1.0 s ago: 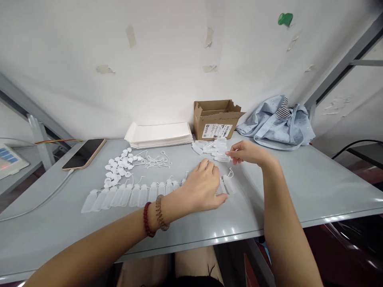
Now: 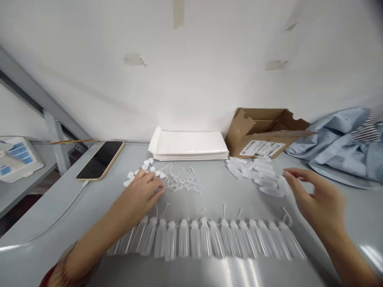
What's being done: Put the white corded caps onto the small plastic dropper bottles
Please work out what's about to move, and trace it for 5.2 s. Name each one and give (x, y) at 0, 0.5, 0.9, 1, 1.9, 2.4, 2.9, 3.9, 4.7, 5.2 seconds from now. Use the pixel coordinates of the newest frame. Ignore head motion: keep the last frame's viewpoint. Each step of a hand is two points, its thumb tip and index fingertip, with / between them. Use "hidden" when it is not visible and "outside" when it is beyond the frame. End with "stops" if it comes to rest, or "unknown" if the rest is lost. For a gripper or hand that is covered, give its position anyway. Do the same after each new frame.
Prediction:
translucent dropper bottle: hidden hidden hidden hidden hidden hidden (246, 170) (243, 191) (210, 223) (209, 224)
white plastic cap cord: hidden hidden hidden hidden hidden hidden (176, 188) (193, 200) (191, 214) (194, 215)

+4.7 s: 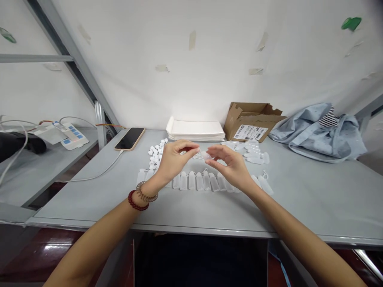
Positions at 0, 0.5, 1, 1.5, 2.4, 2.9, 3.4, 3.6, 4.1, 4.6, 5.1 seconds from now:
translucent dropper bottle: (209, 157) (209, 158) (209, 158) (210, 156) (211, 157) (211, 163) (178, 179) (146, 199) (124, 205) (125, 202) (129, 203)
white plastic cap cord: (199, 152) (200, 153) (203, 155) (197, 157) hidden hidden (186, 170) (163, 188) (144, 195) (149, 194) (150, 195)
left hand: (199, 150)/(200, 149) (200, 152)/(204, 153) (206, 156)/(207, 155) (199, 143)/(203, 148) (213, 171)/(212, 152) (212, 174)/(216, 150) (180, 190)/(183, 166) (150, 209)/(155, 184) (126, 214)/(136, 193) (127, 211)/(135, 186) (180, 148)/(184, 151)
right hand: (206, 161)/(207, 151) (205, 163)/(205, 151) (206, 161)/(204, 153) (209, 160)/(210, 155) (207, 159)/(215, 157) (213, 156)/(211, 145) (191, 174)/(185, 175) (174, 193)/(172, 199) (160, 205)/(155, 206) (163, 195)/(165, 199) (241, 143)/(239, 143)

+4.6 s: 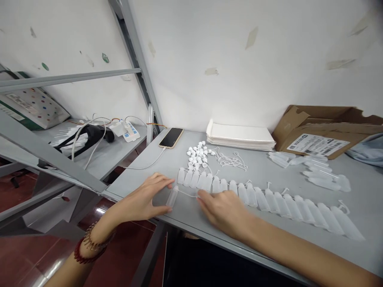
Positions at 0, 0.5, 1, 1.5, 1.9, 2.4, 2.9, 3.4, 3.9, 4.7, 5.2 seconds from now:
translucent dropper bottle: hidden hidden (277, 160) (269, 159) (269, 161) (271, 164) (276, 165) (271, 172) (224, 197) (179, 201) (179, 199)
white plastic cap cord: hidden hidden (240, 154) (274, 147) (271, 145) (267, 158) (274, 157) (279, 163) (241, 188) (192, 198) (192, 198)
left hand: (170, 206)/(177, 184) (223, 153)/(225, 156) (235, 155)/(235, 160) (263, 151)/(261, 154) (264, 153)/(262, 157) (270, 155)/(267, 163) (273, 164)/(276, 159) (269, 184)/(277, 166) (216, 207)/(234, 188) (171, 208)/(188, 194) (172, 205)/(187, 191)
right hand: (204, 199)/(204, 203) (303, 156)/(299, 157) (278, 163)/(276, 163) (269, 164)/(265, 160) (270, 167)/(265, 163) (270, 170)/(265, 166) (275, 167)/(268, 159) (274, 169)/(265, 163) (250, 191)/(246, 194) (203, 207)/(205, 210) (202, 205)/(204, 207)

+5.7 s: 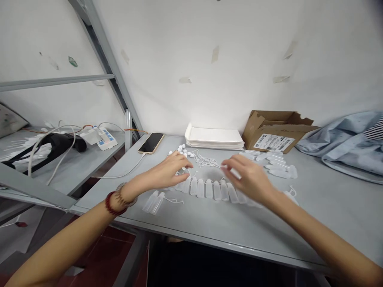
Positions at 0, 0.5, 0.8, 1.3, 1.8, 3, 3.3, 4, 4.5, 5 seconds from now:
translucent dropper bottle: hidden hidden (251, 155) (250, 153) (239, 156) (235, 168) (231, 171) (209, 187) (168, 212) (163, 207)
white plastic cap cord: hidden (203, 161) (210, 159) (216, 145) (231, 145) (245, 156) (241, 158) (218, 178) (182, 205) (178, 201)
left hand: (188, 175)/(192, 171) (198, 163)/(198, 167) (203, 157)/(202, 159) (211, 149)/(210, 149) (228, 149)/(226, 152) (233, 163)/(236, 166) (229, 164)/(232, 163) (207, 196)/(212, 179) (162, 219)/(174, 205) (158, 214)/(167, 202)
right hand: (225, 169)/(222, 168) (276, 157)/(272, 158) (253, 157)/(247, 154) (249, 154)/(244, 149) (235, 159)/(234, 154) (235, 165)/(229, 156) (230, 166)/(225, 160) (220, 175)/(219, 175) (196, 210)/(193, 215) (192, 203)/(191, 209)

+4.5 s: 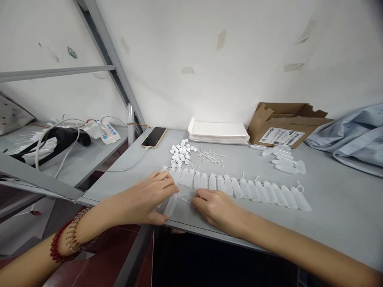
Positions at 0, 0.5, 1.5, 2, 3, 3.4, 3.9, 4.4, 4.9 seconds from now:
translucent dropper bottle: hidden hidden (263, 148) (257, 147) (240, 152) (241, 154) (243, 155) (249, 155) (232, 168)
white plastic cap cord: hidden hidden (224, 157) (220, 141) (233, 147) (236, 149) (240, 148) (265, 138) (247, 159)
left hand: (165, 212)/(177, 198) (162, 207)/(171, 196) (219, 163)/(216, 168) (222, 139)/(220, 143) (236, 144)/(236, 150) (241, 145)/(238, 152) (245, 146)/(241, 156) (247, 161)/(250, 142) (231, 177)/(236, 159)
right hand: (200, 204)/(196, 209) (195, 197)/(194, 203) (270, 149)/(264, 149) (258, 146)/(252, 145) (242, 158)/(239, 152) (241, 158)/(239, 150) (242, 158)/(239, 151) (252, 151)/(242, 149) (245, 160)/(238, 160)

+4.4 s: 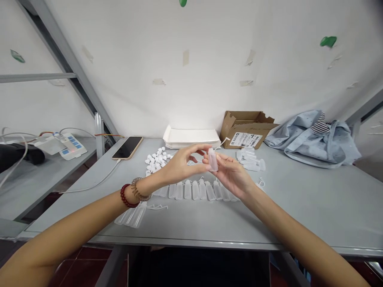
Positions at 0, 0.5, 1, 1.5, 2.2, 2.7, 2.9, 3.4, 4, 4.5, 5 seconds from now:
translucent dropper bottle: (212, 159) (200, 173) (158, 211) (155, 217) (147, 214) (148, 215) (148, 215) (148, 218) (150, 215) (150, 215) (153, 212)
white plastic cap cord: (223, 143) (211, 163) (171, 200) (167, 209) (162, 208) (168, 204) stops
left hand: (211, 165)/(214, 148) (200, 182)/(203, 164) (154, 221)/(165, 201) (149, 227)/(163, 205) (141, 223)/(152, 207) (135, 231)/(149, 204) (132, 234)/(148, 206) (136, 228)/(147, 208) (137, 227)/(145, 207) (141, 223)/(146, 207) (160, 182)/(162, 180)
right hand: (215, 156)/(207, 155) (210, 165)/(205, 165) (176, 213)/(169, 200) (172, 209)/(168, 214) (173, 210)/(176, 215) (185, 192)/(184, 192) (175, 205)/(174, 205) (142, 232)/(151, 212) (149, 224)/(151, 218) (148, 222)/(152, 214) (220, 159)/(219, 159)

